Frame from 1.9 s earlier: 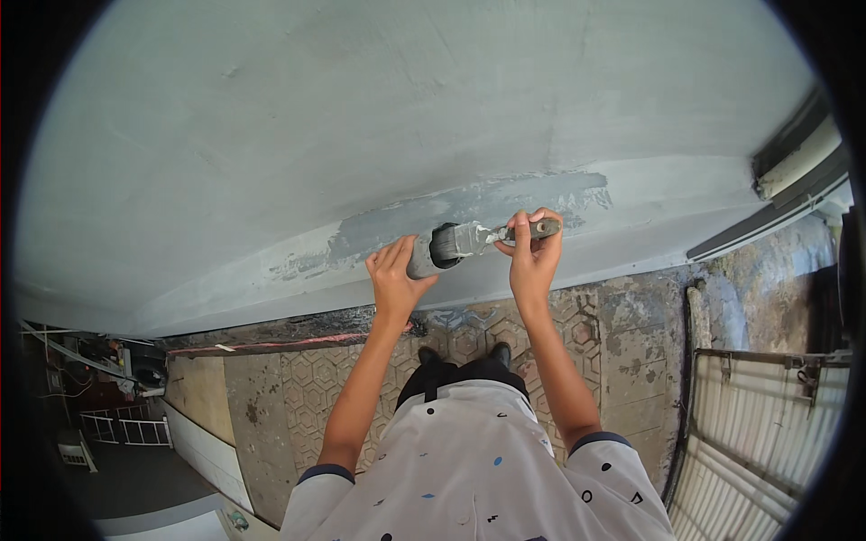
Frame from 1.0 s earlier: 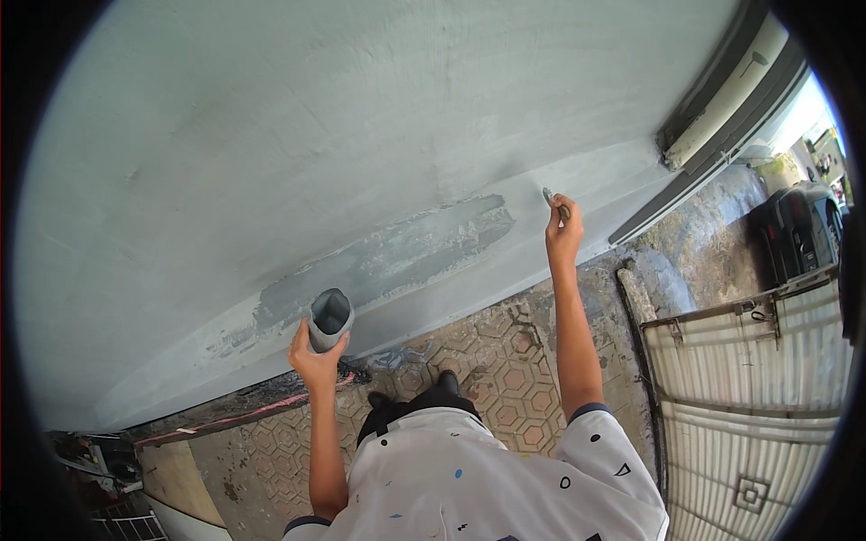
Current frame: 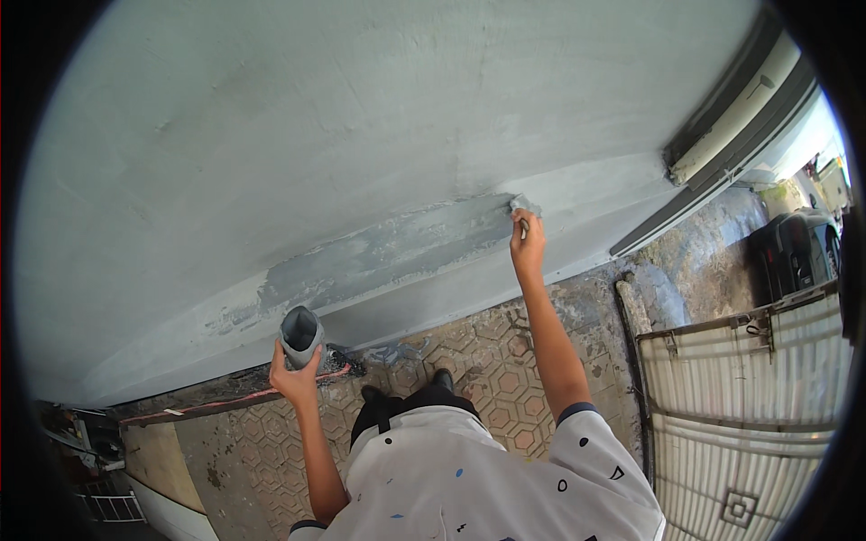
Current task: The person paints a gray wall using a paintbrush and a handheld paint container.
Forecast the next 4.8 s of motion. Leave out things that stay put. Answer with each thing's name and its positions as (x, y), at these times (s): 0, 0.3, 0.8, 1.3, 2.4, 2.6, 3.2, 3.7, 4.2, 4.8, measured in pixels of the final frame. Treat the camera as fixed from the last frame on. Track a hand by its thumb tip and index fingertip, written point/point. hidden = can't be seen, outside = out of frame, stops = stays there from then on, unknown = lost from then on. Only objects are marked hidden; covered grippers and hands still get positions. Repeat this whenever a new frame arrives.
paintbrush: (522, 215) (440, 253) (534, 215) (518, 237) (546, 227) (502, 240) (400, 281) (310, 316) (232, 355) (227, 355)
gray plastic paint container: (300, 337) (305, 333) (297, 344) (310, 337) (294, 360) (307, 346) (280, 361) (273, 354) (255, 348) (249, 344)
left hand: (315, 348)/(277, 340) (320, 344)/(281, 335) (311, 356)/(273, 348) (323, 348)/(285, 339) (308, 369)/(273, 365) (320, 358)/(282, 349) (295, 370)/(262, 362) (284, 374)/(252, 351) (267, 365)/(236, 343) (258, 359)/(230, 335)
right hand: (516, 222)/(515, 216) (450, 249)/(458, 249) (527, 226)/(525, 222) (536, 230)/(542, 231) (549, 220)/(553, 219) (502, 241)/(501, 241) (415, 270)/(423, 271) (348, 288)/(356, 282) (236, 336)/(241, 332) (228, 347)/(231, 343)

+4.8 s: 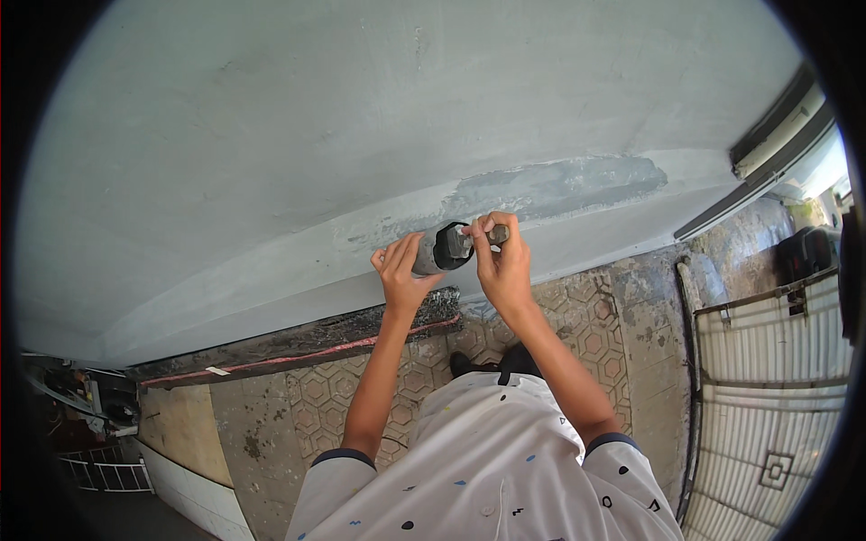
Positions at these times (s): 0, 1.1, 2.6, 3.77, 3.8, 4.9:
paintbrush: (471, 239) (663, 164) (643, 189) (699, 173) stops
gray plastic paint container: (441, 250) (589, 180) (587, 264) (583, 302) (583, 306) (585, 318)
left hand: (442, 272)/(424, 236) (595, 198)/(575, 172) (599, 269)/(574, 273) (595, 302)/(570, 312) (594, 304)/(570, 315) (597, 318)/(575, 332)
right hand: (478, 228)/(486, 223) (675, 164)/(679, 164) (644, 194)/(649, 189) (695, 171)/(698, 171) (696, 170)/(698, 169) (695, 154)/(691, 167)

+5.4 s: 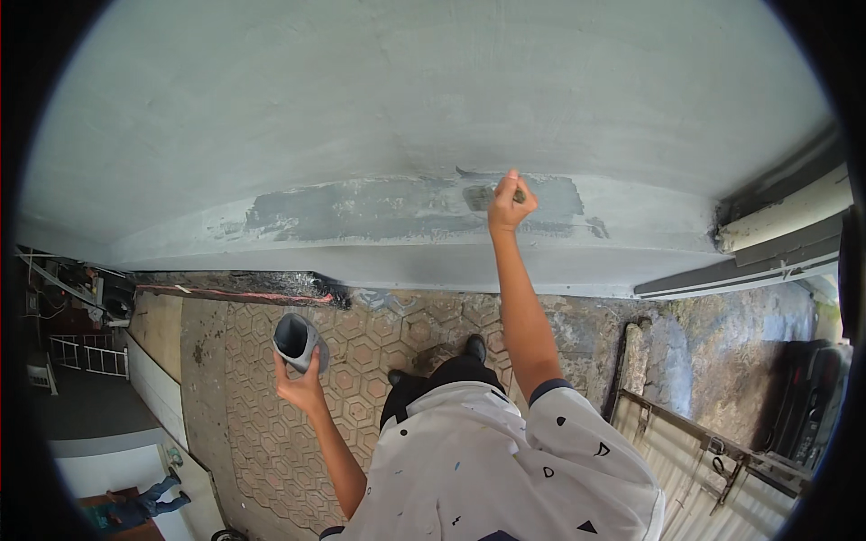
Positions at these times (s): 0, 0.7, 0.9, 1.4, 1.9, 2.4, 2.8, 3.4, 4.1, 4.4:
paintbrush: (492, 197) (413, 246) (457, 224) (613, 238) (392, 241) (502, 232) (430, 237) (258, 235) (177, 266) (168, 252)
gray plastic paint container: (299, 344) (297, 330) (293, 340) (299, 342) (297, 349) (272, 386) (246, 388) (223, 358) (191, 301) (189, 267)
left hand: (313, 350)/(279, 350) (313, 339)/(276, 339) (310, 346)/(273, 347) (314, 348)/(279, 349) (313, 354)/(277, 356) (286, 388)/(259, 396) (260, 391)/(238, 396) (238, 372)/(212, 365) (201, 314)/(180, 299) (197, 283)/(177, 264)
right hand: (515, 174)/(503, 194) (407, 225)/(417, 244) (479, 200)/(468, 222) (616, 213)/(606, 232) (393, 218)/(395, 240) (534, 201)/(520, 222) (427, 186)/(435, 206) (261, 219)/(265, 211) (180, 246)/(182, 240) (167, 250)/(169, 242)

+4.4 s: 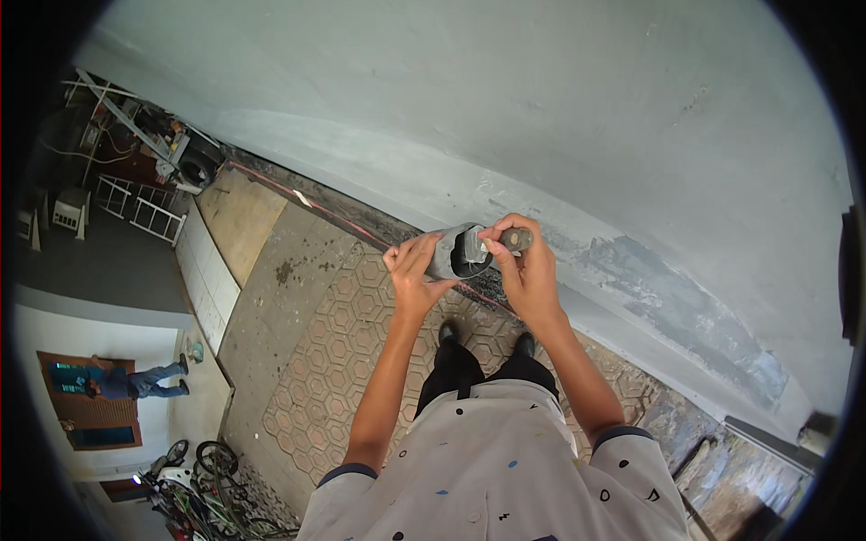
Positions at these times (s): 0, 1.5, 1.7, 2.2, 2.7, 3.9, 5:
paintbrush: (490, 243) (637, 262) (519, 210) (651, 318) (482, 223) (683, 332) (696, 349)
gray plastic paint container: (456, 253) (436, 203) (424, 200) (372, 212) (378, 211) (394, 213) (389, 227)
left hand: (455, 279)/(438, 237) (442, 221)/(418, 190) (430, 218)/(405, 189) (379, 224)/(353, 205) (385, 222)/(357, 202) (401, 224)/(373, 200) (397, 238)/(368, 213)
right hand: (493, 241)/(499, 226) (626, 264)/(629, 258) (514, 220)/(512, 214) (656, 321)/(657, 321) (494, 226)/(496, 225) (696, 335)/(698, 339) (693, 347)/(695, 347)

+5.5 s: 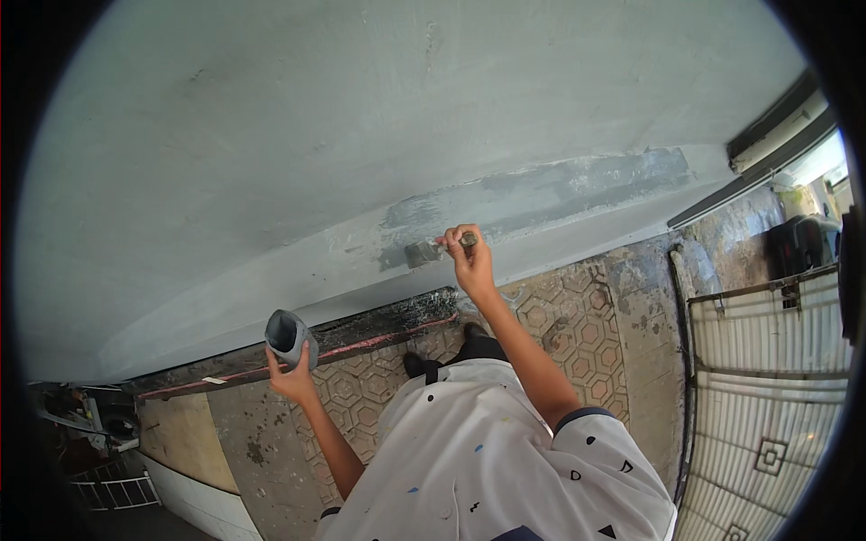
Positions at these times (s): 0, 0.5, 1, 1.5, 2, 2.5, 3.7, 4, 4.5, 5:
paintbrush: (440, 248) (515, 228) (431, 247) (466, 236) (381, 222) (476, 220) (443, 214) (432, 225) (289, 257) (431, 228)
gray plastic paint container: (290, 339) (288, 351) (286, 363) (291, 373) (294, 395) (297, 403) (300, 414) (304, 416) (326, 449) (296, 406)
left hand: (302, 344)/(267, 346) (302, 355)/(267, 358) (298, 365)/(266, 371) (304, 377)/(273, 385) (308, 396)/(279, 408) (311, 402)/(284, 417) (315, 413)/(287, 429) (318, 414)/(291, 431) (339, 444)/(315, 464) (312, 405)/(282, 418)
right hand: (454, 238)/(459, 237) (511, 234)/(508, 226) (440, 243)/(444, 243) (456, 246)/(452, 241) (390, 225)/(390, 225) (465, 216)/(471, 225) (447, 205)/(456, 223) (414, 221)/(430, 237) (268, 253)/(285, 260) (437, 223)/(444, 239)

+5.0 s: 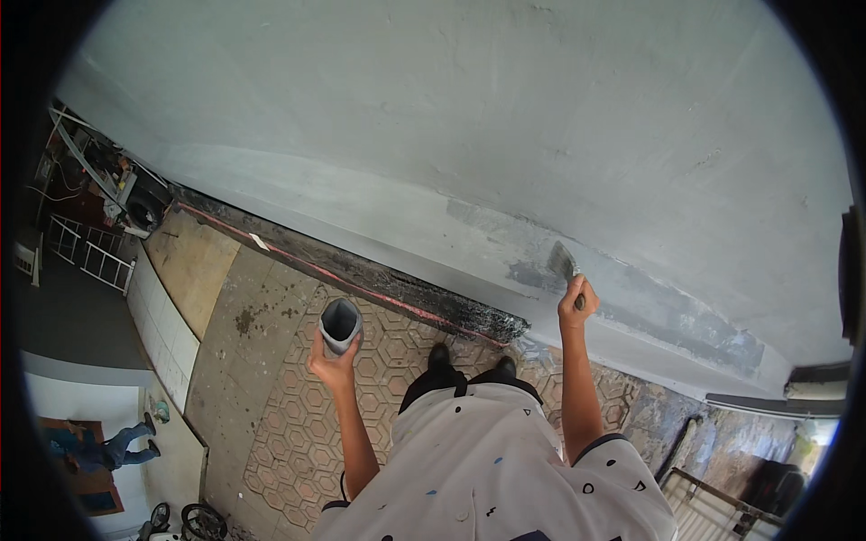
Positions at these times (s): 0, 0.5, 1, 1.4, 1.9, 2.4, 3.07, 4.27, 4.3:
paintbrush: (570, 275) (511, 266) (468, 233) (596, 297) (438, 227) (578, 296) (559, 263) (586, 256) (586, 256)
gray plastic paint container: (340, 327) (342, 305) (317, 305) (331, 277) (336, 297) (344, 288) (352, 299) (337, 322) (338, 322)
left hand: (355, 337)/(319, 328) (355, 317)/(322, 304) (326, 317)/(297, 306) (341, 288)/(313, 274) (346, 308)/(317, 293) (357, 299)/(323, 285) (364, 311)/(331, 295) (350, 332)/(316, 321) (350, 332)/(317, 321)
right hand: (578, 274)/(572, 290) (490, 238)/(494, 257) (498, 212)/(483, 231) (598, 270)/(588, 291) (454, 203)/(451, 228) (609, 281)/(597, 300) (556, 240)/(553, 264) (623, 243)/(612, 261) (624, 243)/(612, 260)

